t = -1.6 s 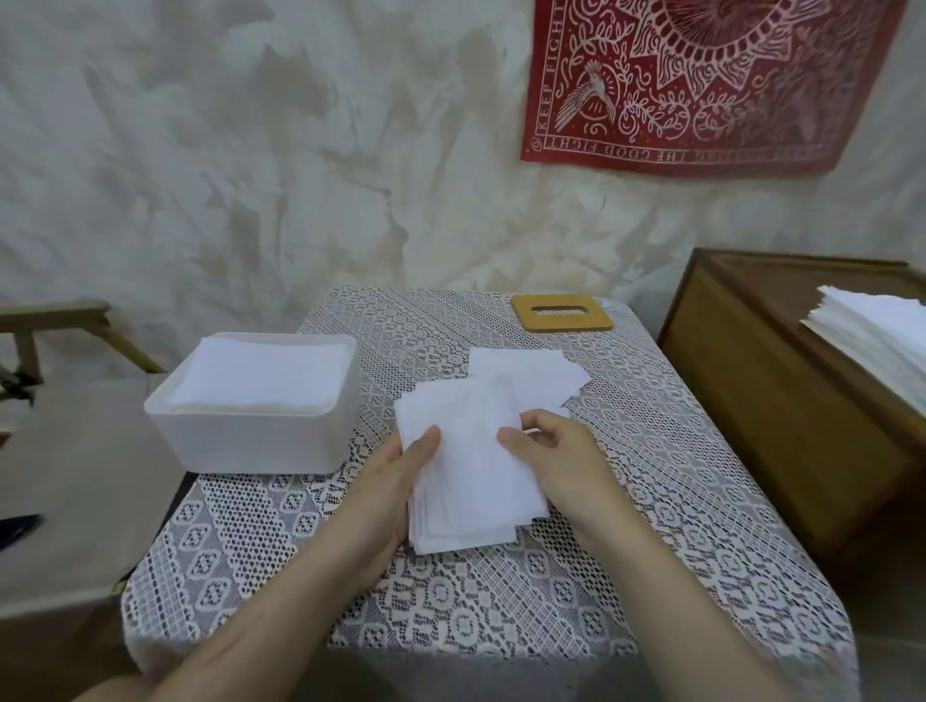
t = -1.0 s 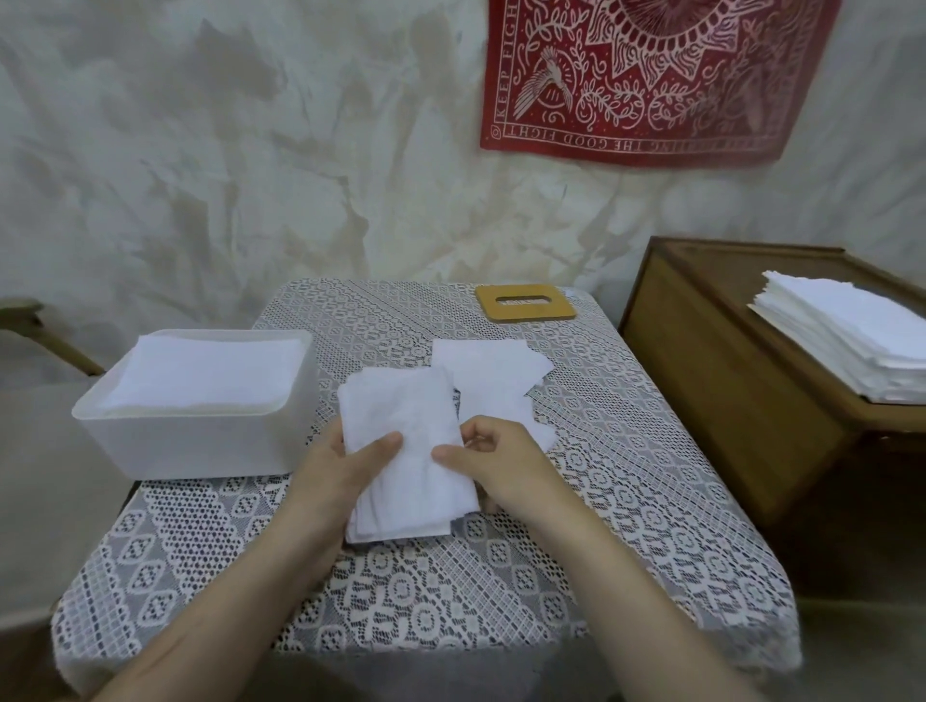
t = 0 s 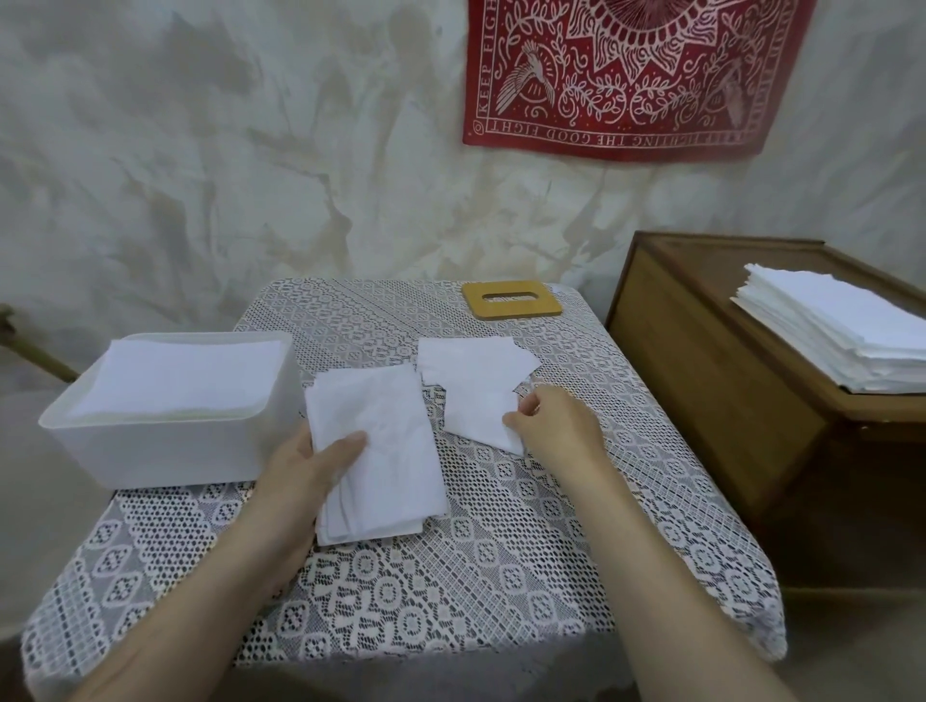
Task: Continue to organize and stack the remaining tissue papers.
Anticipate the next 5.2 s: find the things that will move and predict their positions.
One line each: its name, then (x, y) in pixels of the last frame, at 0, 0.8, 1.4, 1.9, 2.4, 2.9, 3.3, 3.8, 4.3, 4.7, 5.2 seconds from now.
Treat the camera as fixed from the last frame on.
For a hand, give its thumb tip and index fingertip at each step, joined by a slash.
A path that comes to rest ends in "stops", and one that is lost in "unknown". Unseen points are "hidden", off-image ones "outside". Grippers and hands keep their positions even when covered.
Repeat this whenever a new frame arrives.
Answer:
white tissue sheet: (482, 412) (482, 409) (498, 377) (505, 361) (544, 350) (536, 456) (540, 428) (514, 446) (504, 447) (509, 451) (503, 400)
white tissue sheet: (499, 369) (499, 369) (490, 390) (491, 387) (482, 368) (494, 459) (488, 451) (477, 450) (473, 452) (473, 452) (471, 402)
right hand: (513, 411)/(521, 418) (499, 429)/(510, 435) (521, 361)/(538, 371) (529, 359)/(527, 355) (545, 326)/(537, 308) (539, 437)/(539, 435) (551, 418)/(546, 416) (515, 427)/(537, 430) (505, 438)/(519, 428) (515, 428)/(536, 429) (512, 379)/(507, 371)

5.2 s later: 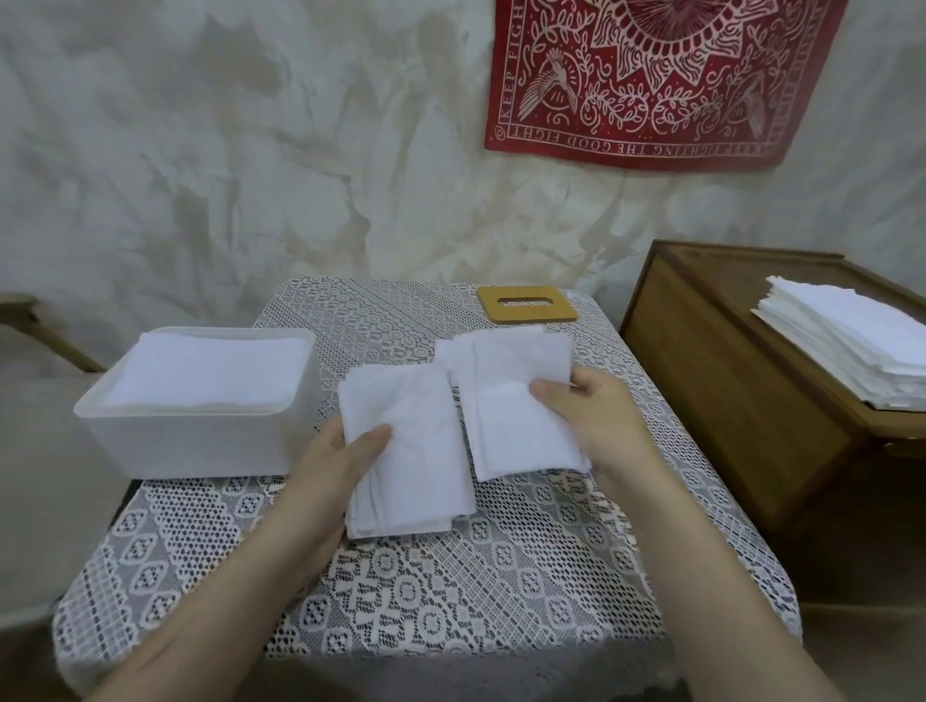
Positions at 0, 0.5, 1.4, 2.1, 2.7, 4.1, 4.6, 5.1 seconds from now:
stack of white tissues: (407, 449) (421, 451) (421, 451) (416, 442) (401, 427) (400, 444) (406, 449) (411, 451)
white tissue sheet: (525, 404) (447, 444) hidden hidden hidden hidden hidden hidden
white tissue sheet: (492, 405) (427, 448) hidden hidden hidden hidden hidden hidden
white tissue sheet: (447, 355) (447, 355) (447, 355) (447, 355) (480, 352) (495, 414) (490, 397) (411, 428)
left hand: (386, 424)/(392, 404) (396, 426)/(402, 410) (416, 431)/(407, 409) (409, 425)/(401, 406) (393, 409)/(389, 392) (393, 428)/(390, 412) (383, 420)/(385, 400) (394, 410)/(401, 402)
right hand: (533, 384)/(528, 376) (473, 410)/(475, 412) (452, 426)/(442, 413) (456, 416)/(454, 414) (495, 355)/(494, 341) (512, 398)/(533, 419) (524, 389)/(508, 377) (448, 422)/(434, 411)

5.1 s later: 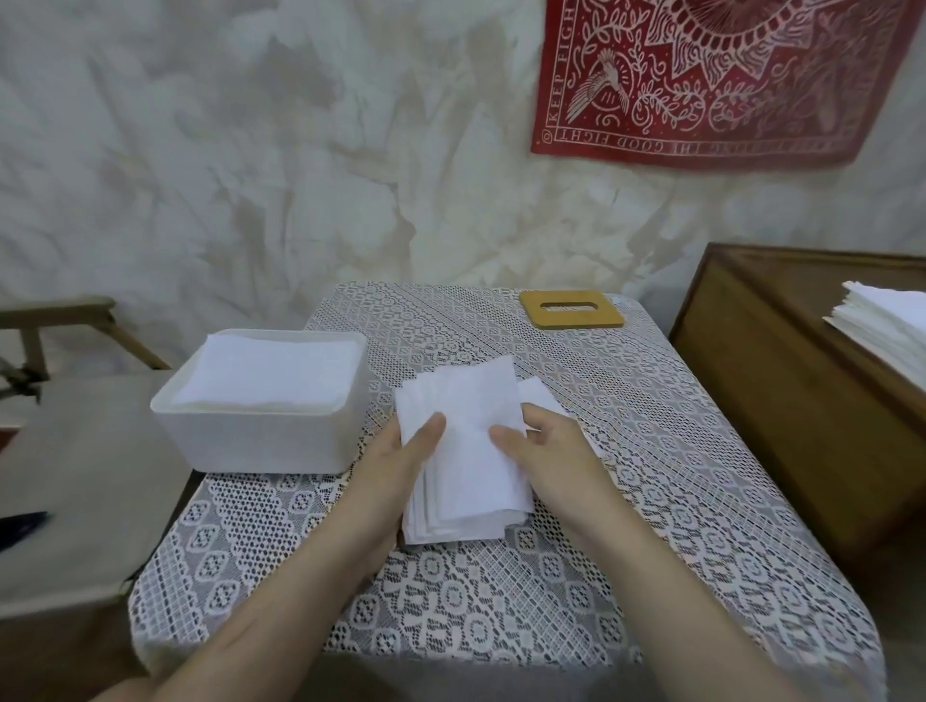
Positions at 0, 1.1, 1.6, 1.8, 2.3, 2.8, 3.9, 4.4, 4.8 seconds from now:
stack of white tissues: (457, 456) (441, 447) (439, 450) (441, 452) (446, 451) (454, 455) (439, 448) (444, 450) (447, 457)
white tissue sheet: (540, 398) (532, 430) (545, 427) (547, 428) (553, 396) (464, 440) hidden hidden hidden
white tissue sheet: hidden hidden hidden hidden (544, 461) (544, 461) (556, 428) (556, 420) (488, 413)
left hand: (441, 415)/(447, 406) (434, 427)/(425, 407) (432, 430)/(425, 414) (434, 432)/(427, 417) (435, 427)/(431, 411) (448, 428)/(441, 406) (428, 429)/(423, 409) (431, 427)/(425, 409) (422, 402)/(429, 395)
right hand: (494, 428)/(481, 416) (558, 410)/(571, 416) (586, 403)/(585, 413) (591, 405)/(587, 412) (578, 392)/(571, 386) (480, 426)/(480, 424) (592, 413)/(582, 419) (579, 412)/(573, 408) (510, 414)/(501, 410)

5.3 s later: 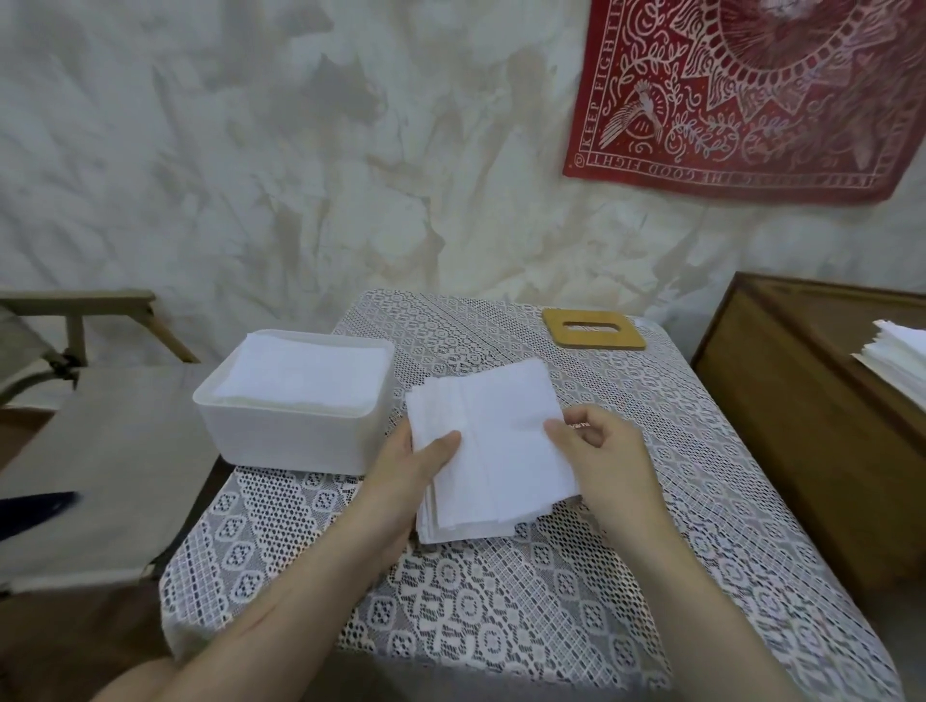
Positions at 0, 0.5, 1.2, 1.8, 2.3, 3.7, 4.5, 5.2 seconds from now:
stack of white tissues: (477, 457) (481, 461) (530, 464) (533, 467) (530, 463) (528, 456) (522, 440) (524, 441)
left hand: (456, 433)/(452, 409) (473, 446)/(458, 413) (515, 483)/(490, 433) (498, 469)/(487, 390) (497, 463)/(476, 376) (502, 410)/(510, 394) (493, 404)/(503, 380) (489, 405)/(504, 390)
right hand: (551, 419)/(548, 427) (531, 439)/(532, 432) (559, 432)/(561, 406) (564, 474)/(564, 431) (568, 462)/(564, 442) (523, 420)/(538, 402) (551, 421)/(561, 426) (572, 422)/(568, 420)

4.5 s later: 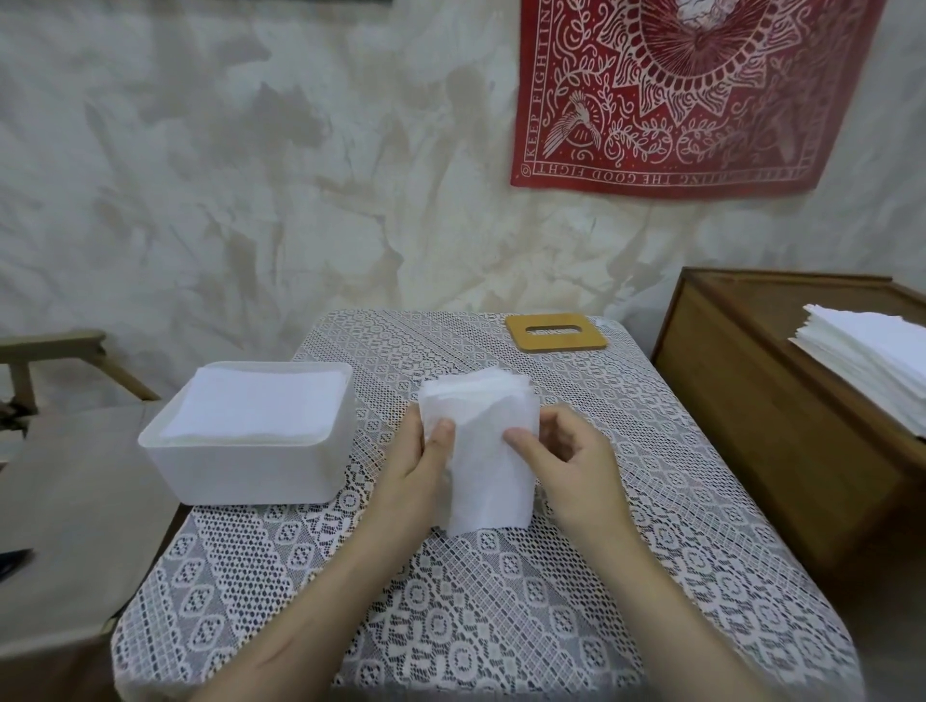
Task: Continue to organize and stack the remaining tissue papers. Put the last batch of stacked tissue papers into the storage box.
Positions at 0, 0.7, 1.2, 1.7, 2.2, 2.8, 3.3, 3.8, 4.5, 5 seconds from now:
stack of white tissues: (480, 452) (483, 452) (479, 458) (483, 461) (479, 454) (484, 457) (487, 470) (473, 511) (275, 391) (243, 393)
left hand: (448, 418)/(458, 393) (444, 420)/(459, 403) (444, 420)/(461, 402) (447, 408)/(466, 400) (459, 426)/(458, 404) (462, 424)/(470, 404) (473, 456)/(472, 445) (432, 499)/(434, 464) (202, 380)/(200, 396) (185, 388)/(189, 387)
right hand: (508, 430)/(517, 433) (528, 429)/(524, 427) (506, 423)/(514, 431) (496, 432)/(499, 414) (472, 456)/(484, 426) (500, 418)/(492, 418) (506, 423)/(507, 407) (527, 507)/(520, 474) (363, 377)/(379, 348) (303, 383)/(304, 366)

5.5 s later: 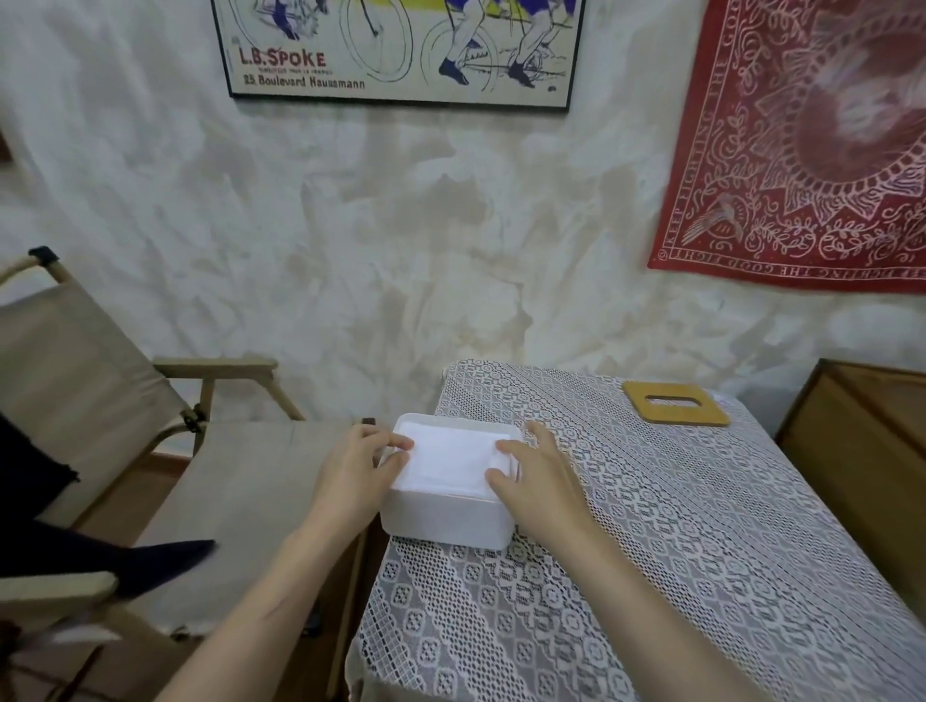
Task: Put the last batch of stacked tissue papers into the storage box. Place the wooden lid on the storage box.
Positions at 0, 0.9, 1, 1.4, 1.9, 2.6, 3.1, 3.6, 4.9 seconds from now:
stack of white tissues: (451, 457) (576, 494) (596, 499) (638, 518) (651, 518) stops
white plastic storage box: (451, 492) (576, 527) (595, 533) (636, 553) (643, 550) stops
white tissue sheet: hidden hidden hidden hidden hidden outside outside outside (667, 663)
left hand: (403, 450)/(413, 444) (517, 492)/(526, 468) (534, 499)/(542, 473) (577, 512)/(579, 490) (641, 518)/(619, 492) outside outside outside (614, 626)/(612, 617)
right hand: (492, 467)/(499, 439) (601, 545)/(630, 475) (623, 547)/(650, 481) (671, 567)/(692, 503) (765, 588)/(771, 528) outside outside outside (710, 650)/(709, 646)

